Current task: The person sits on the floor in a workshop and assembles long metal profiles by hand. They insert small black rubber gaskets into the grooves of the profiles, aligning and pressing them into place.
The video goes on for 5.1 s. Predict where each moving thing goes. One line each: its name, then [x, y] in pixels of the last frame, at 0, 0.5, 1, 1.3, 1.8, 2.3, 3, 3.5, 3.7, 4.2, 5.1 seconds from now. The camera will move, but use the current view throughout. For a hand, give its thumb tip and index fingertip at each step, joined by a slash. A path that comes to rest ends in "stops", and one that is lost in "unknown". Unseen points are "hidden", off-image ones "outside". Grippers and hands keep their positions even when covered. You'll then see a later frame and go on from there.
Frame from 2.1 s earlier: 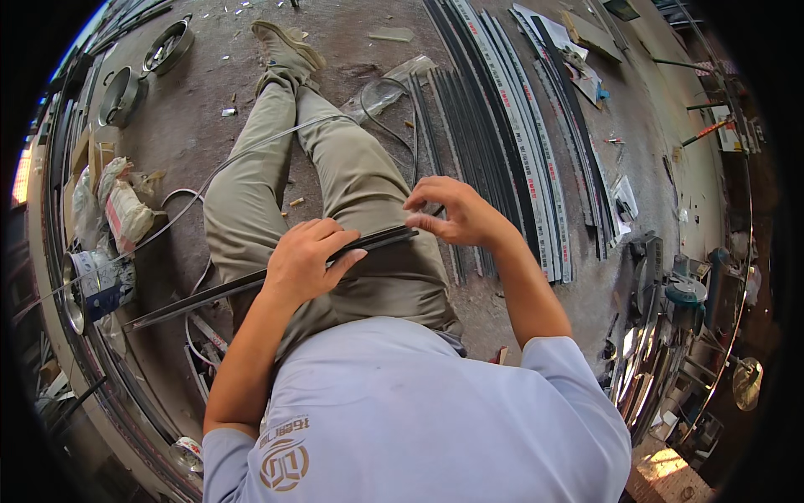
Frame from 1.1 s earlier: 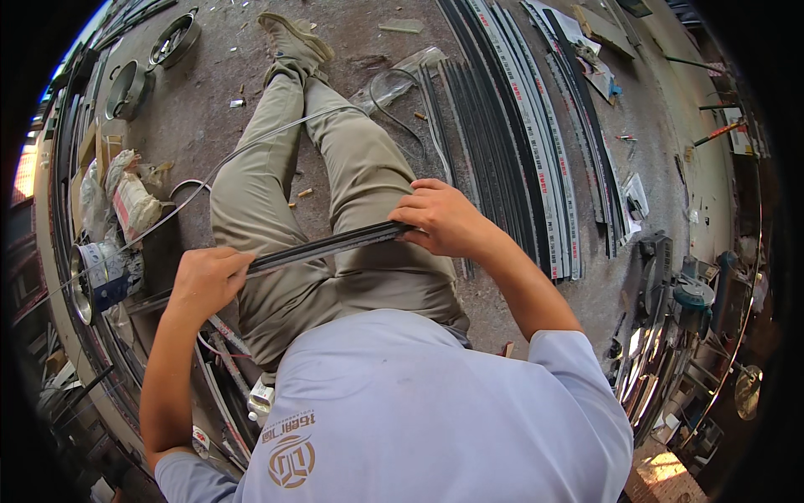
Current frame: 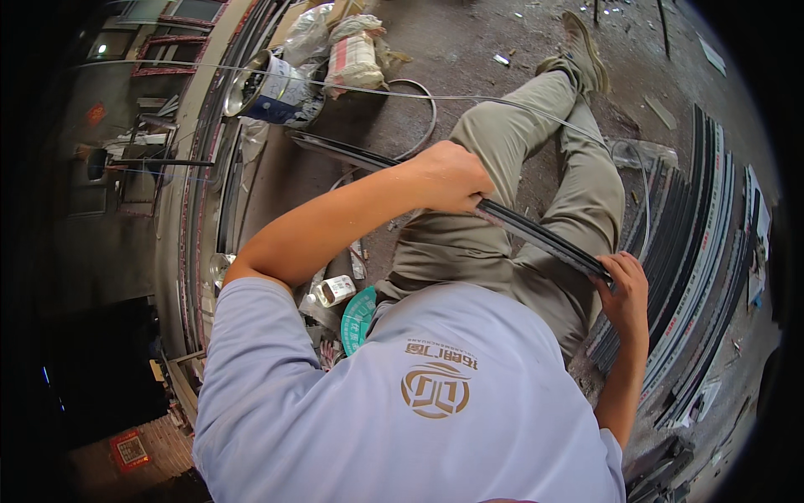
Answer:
long dark metal profile: [467, 201] [457, 194] [462, 199] [460, 197] [455, 192] [456, 197] [468, 201] [509, 203] [492, 203] [513, 194] [510, 195]
left hand: [471, 196]/[474, 192] [394, 163]/[404, 160] [398, 171]/[405, 167] [401, 170]/[405, 166] [512, 237]/[522, 221] [452, 51]/[461, 47] [252, 92]/[259, 91] [539, 240]/[551, 206] [526, 250]/[536, 215] [568, 221]/[566, 202] [570, 222]/[565, 204]
right hand: [598, 276]/[602, 259] [598, 277]/[601, 257] [602, 282]/[605, 261] [602, 282]/[605, 262] [604, 283]/[606, 262] [602, 283]/[605, 259] [604, 284]/[606, 257] [629, 275]/[642, 264] [620, 304]/[621, 306] [548, 306]/[550, 308] [554, 294]/[561, 298]

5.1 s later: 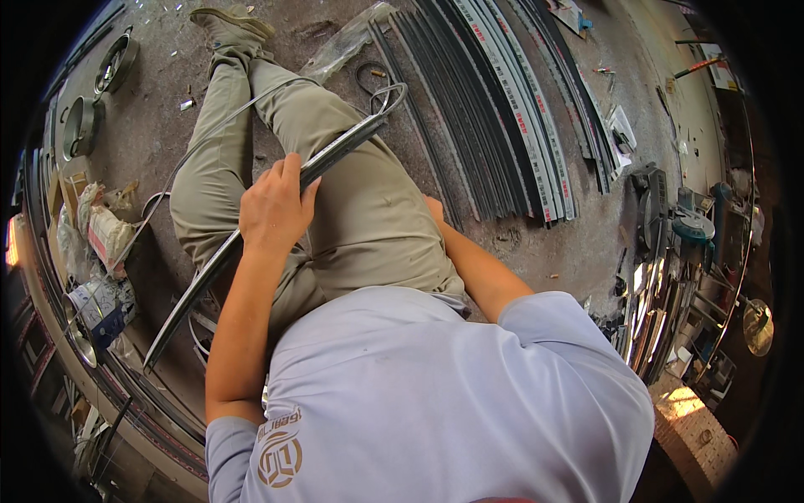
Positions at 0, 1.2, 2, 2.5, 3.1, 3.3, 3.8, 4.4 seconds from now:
long dark metal profile: [247, 229] [246, 233] [245, 232] [245, 233] [241, 237] [236, 226] [378, 69] [416, 108]
teal utility knife: hidden [427, 179] [442, 188] [440, 173] hidden hidden hidden hidden
left hand: [315, 179]/[294, 175] [317, 176]/[297, 166] [328, 173]/[303, 171] [327, 174]/[302, 171] [319, 181]/[296, 167] [285, 200]/[262, 167] [218, 192]/[193, 178] [208, 202]/[185, 192]
right hand: [404, 210]/[414, 204] [413, 168]/[402, 166] [435, 175]/[414, 171] [426, 151]/[419, 149] [346, 175]/[321, 145] [322, 180]/[301, 160] [442, 152]/[457, 145] [449, 182]/[464, 177]

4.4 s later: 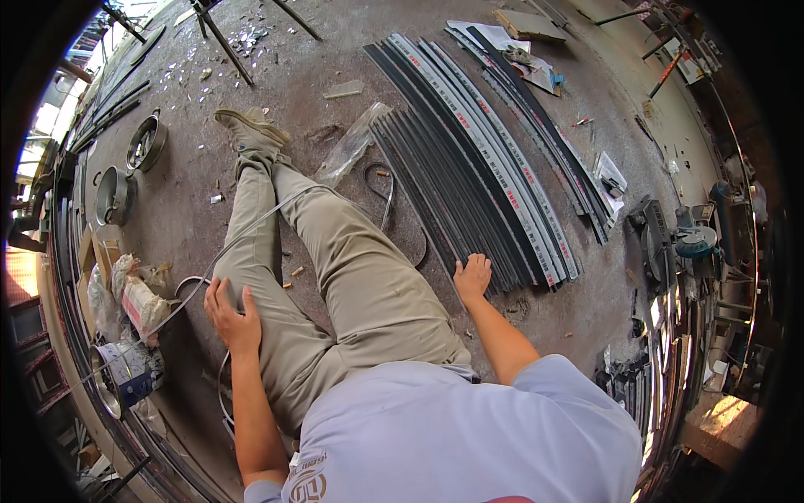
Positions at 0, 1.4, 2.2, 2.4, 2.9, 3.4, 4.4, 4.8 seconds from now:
right hand: [457, 266]/[470, 260] [195, 401]/[172, 392] [232, 416]/[198, 421] [209, 411]/[167, 406] [231, 453]/[196, 458] [213, 423]/[180, 416] [287, 297]/[277, 278] [312, 242]/[306, 227]

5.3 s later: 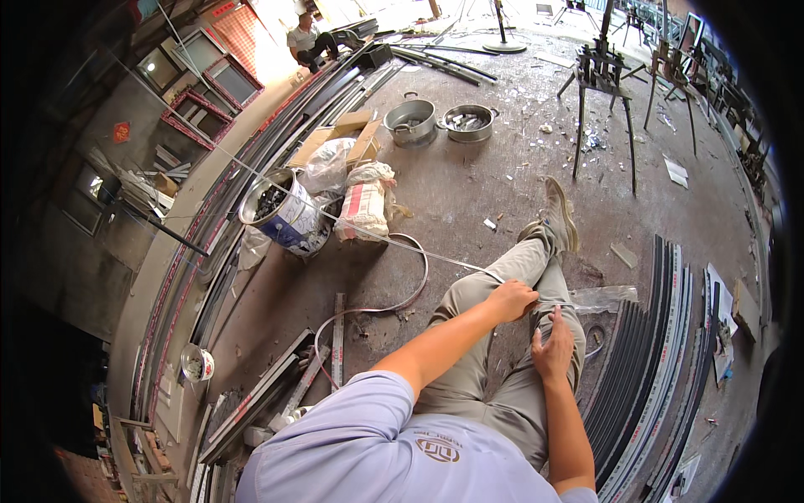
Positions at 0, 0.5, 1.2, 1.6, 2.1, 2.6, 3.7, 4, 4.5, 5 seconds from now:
long grey flexible sealing strip: [459, 263] [467, 272] [466, 278] [457, 297] [457, 303] [457, 297] [502, 254] [447, 289] [466, 305] [461, 306]
left hand: [536, 306]/[528, 302] [537, 324]/[538, 315] [414, 249]/[394, 247] [510, 325]/[497, 312] [526, 353]/[514, 338] [514, 336]/[499, 321] [348, 206]/[347, 205] [493, 325]/[474, 322] [523, 360]/[505, 350] [522, 367]/[512, 356]
right hand: [539, 333]/[559, 306] [551, 331]/[572, 308] [574, 334]/[605, 317] [535, 349]/[557, 319] [527, 352]/[535, 337] [541, 345]/[544, 338] [564, 334]/[568, 328] [554, 338]/[558, 336] [525, 359]/[529, 344] [537, 356]/[527, 347]

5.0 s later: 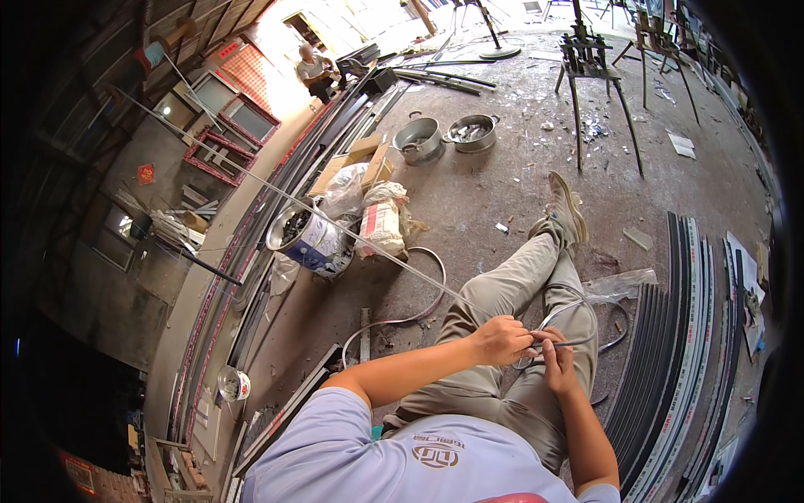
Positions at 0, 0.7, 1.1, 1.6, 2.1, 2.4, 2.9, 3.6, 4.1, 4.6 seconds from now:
long grey flexible sealing strip: [459, 298] [414, 224] [431, 239] [465, 290] [462, 296] [461, 298] [480, 305] [473, 284] [491, 297] [489, 299]
left hand: [532, 357]/[521, 346] [293, 169]/[298, 156] [329, 204]/[327, 190] [473, 305]/[483, 291] [471, 305]/[483, 291] [482, 315]/[495, 300] [518, 346]/[532, 328] [499, 311]/[511, 296] [519, 332]/[539, 317] [517, 340]/[540, 328]
right hand: [544, 343]/[535, 336] [594, 316]/[577, 315] [590, 317]/[574, 318] [593, 318]/[575, 317] [585, 317]/[571, 316] [577, 319]/[568, 316] [525, 352]/[536, 338] [540, 338]/[543, 336] [523, 354]/[530, 340] [528, 351]/[531, 341]

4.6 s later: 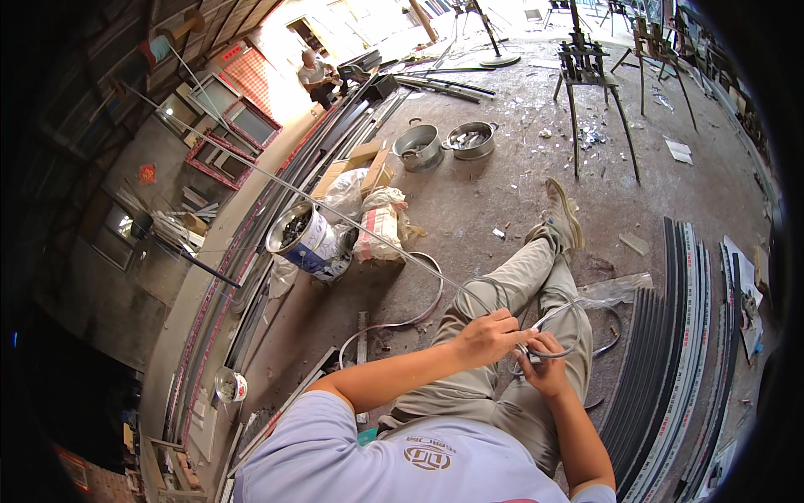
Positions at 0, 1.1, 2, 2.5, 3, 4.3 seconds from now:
long grey flexible sealing strip: [484, 302] [462, 256] [465, 245] [467, 270] [464, 285] [480, 281]
left hand: [511, 342]/[534, 330] [275, 171]/[278, 157] [305, 165]/[302, 161] [446, 268]/[446, 263] [450, 292]/[456, 285] [466, 308]/[472, 278]
right hand: [522, 354]/[526, 343] [568, 322]/[560, 326] [579, 323]/[569, 325] [580, 321]/[569, 324] [580, 321]/[570, 323] [578, 319]/[572, 315]

